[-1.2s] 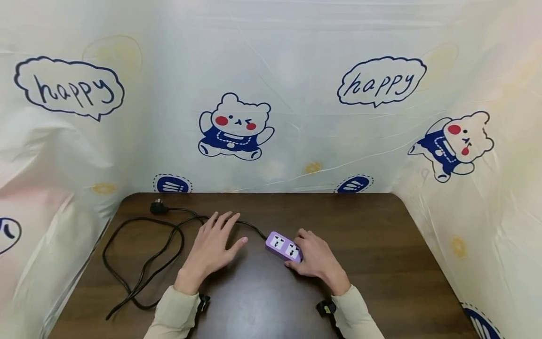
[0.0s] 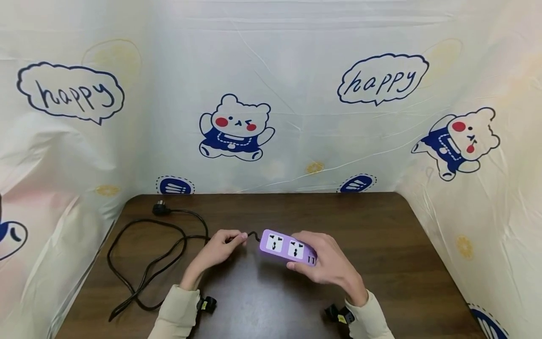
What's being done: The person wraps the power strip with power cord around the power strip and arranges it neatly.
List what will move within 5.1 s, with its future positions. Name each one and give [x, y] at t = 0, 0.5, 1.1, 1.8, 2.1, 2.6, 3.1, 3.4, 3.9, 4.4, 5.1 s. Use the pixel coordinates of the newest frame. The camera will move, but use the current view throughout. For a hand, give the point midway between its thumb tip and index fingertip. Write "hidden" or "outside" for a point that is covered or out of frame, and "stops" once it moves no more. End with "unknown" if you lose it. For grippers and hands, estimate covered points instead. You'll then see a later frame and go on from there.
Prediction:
purple power strip with black cord: [288, 247] [279, 263] [269, 275] [273, 257] [275, 249] [280, 236] [283, 231] [288, 226] [301, 217] [296, 223] [297, 224]
left hand: [237, 242] [245, 248] [254, 245] [259, 243] [260, 243] [262, 243] [261, 245] [261, 245] [255, 247] [252, 245] [248, 252]
right hand: [280, 255] [271, 268] [264, 281] [266, 264] [267, 255] [273, 241] [276, 237] [281, 231] [293, 225] [289, 230] [289, 232]

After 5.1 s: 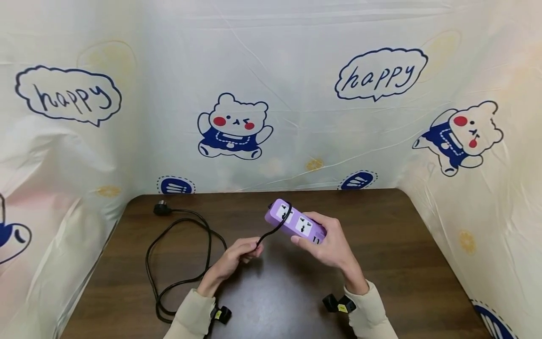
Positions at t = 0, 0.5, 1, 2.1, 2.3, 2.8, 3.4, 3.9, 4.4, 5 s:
purple power strip with black cord: [296, 222] [288, 232] [283, 244] [275, 259] [275, 259] [272, 263] [266, 263] [267, 249] [271, 241] [273, 236]
left hand: [248, 251] [259, 255] [253, 254] [254, 246] [253, 245] [249, 246] [246, 245] [244, 241] [246, 244] [249, 243]
right hand: [288, 231] [280, 240] [276, 252] [268, 267] [268, 269] [264, 270] [262, 266] [265, 253] [267, 246] [270, 241]

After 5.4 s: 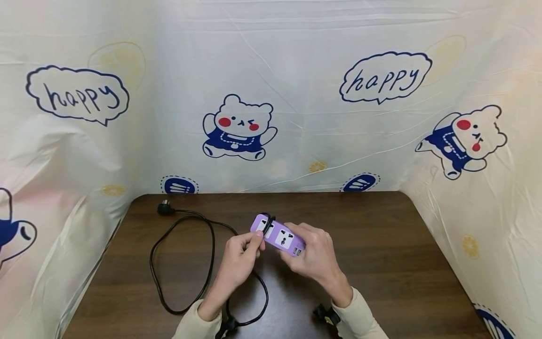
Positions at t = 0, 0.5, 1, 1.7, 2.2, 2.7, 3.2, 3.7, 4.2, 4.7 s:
purple power strip with black cord: [278, 235] [288, 227] [291, 226] [300, 222] [294, 231] [291, 240] [290, 242] [287, 247] [285, 250] [278, 261]
left hand: [254, 243] [257, 244] [260, 246] [265, 258] [260, 256] [263, 255] [256, 261] [255, 261] [262, 252] [258, 242]
right hand: [274, 239] [280, 233] [282, 233] [291, 230] [286, 239] [282, 247] [282, 251] [280, 255] [277, 259] [270, 269]

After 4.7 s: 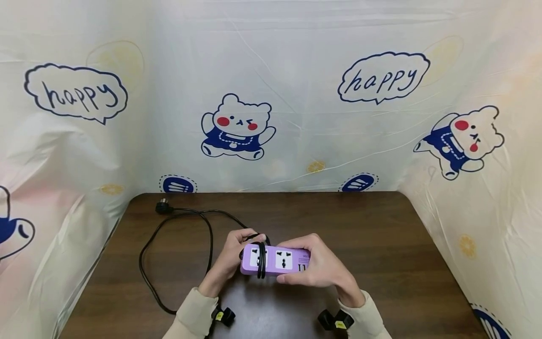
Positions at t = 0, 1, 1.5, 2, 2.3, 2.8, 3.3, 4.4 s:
purple power strip with black cord: [275, 260] [267, 270] [272, 256] [274, 245] [276, 241] [297, 223] [300, 221] [288, 234]
left hand: [256, 241] [247, 238] [248, 239] [249, 243] [251, 244] [258, 247] [266, 251] [263, 260]
right hand: [267, 268] [262, 280] [265, 263] [265, 251] [267, 247] [289, 230] [291, 227] [281, 243]

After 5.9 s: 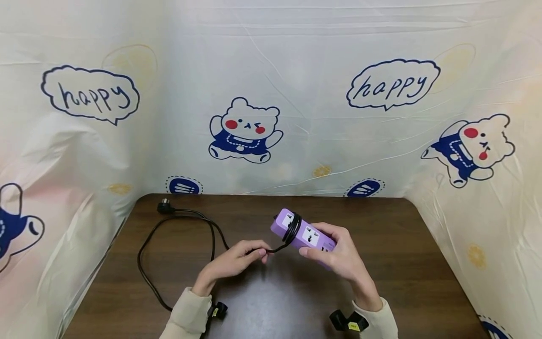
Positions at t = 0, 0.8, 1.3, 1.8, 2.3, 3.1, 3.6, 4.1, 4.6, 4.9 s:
purple power strip with black cord: [303, 234] [292, 247] [286, 254] [278, 267] [278, 270] [270, 269] [277, 257] [284, 245] [286, 239] [290, 235]
left hand: [260, 256] [258, 252] [258, 247] [259, 242] [247, 232] [251, 237] [251, 237] [261, 244] [266, 246] [267, 248]
right hand: [296, 243] [284, 256] [279, 263] [276, 273] [275, 278] [269, 278] [274, 265] [280, 254] [281, 248] [285, 244]

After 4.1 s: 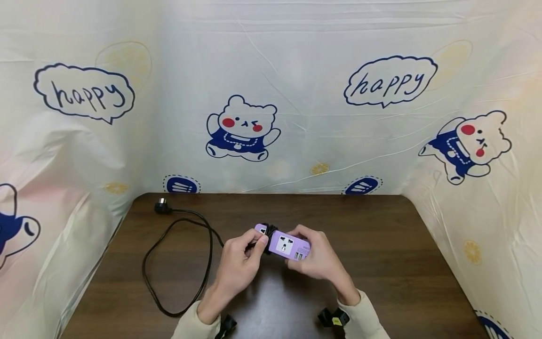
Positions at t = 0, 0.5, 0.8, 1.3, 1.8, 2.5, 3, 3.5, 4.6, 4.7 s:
purple power strip with black cord: [282, 244] [284, 237] [288, 233] [289, 232] [292, 232] [296, 231] [301, 226] [299, 225] [294, 239] [293, 240]
left hand: [259, 242] [264, 244] [265, 246] [268, 250] [269, 251] [262, 257] [264, 257] [268, 253] [252, 253] [252, 252]
right hand: [278, 252] [279, 246] [283, 242] [285, 242] [288, 240] [292, 239] [296, 235] [294, 236] [289, 249] [289, 249]

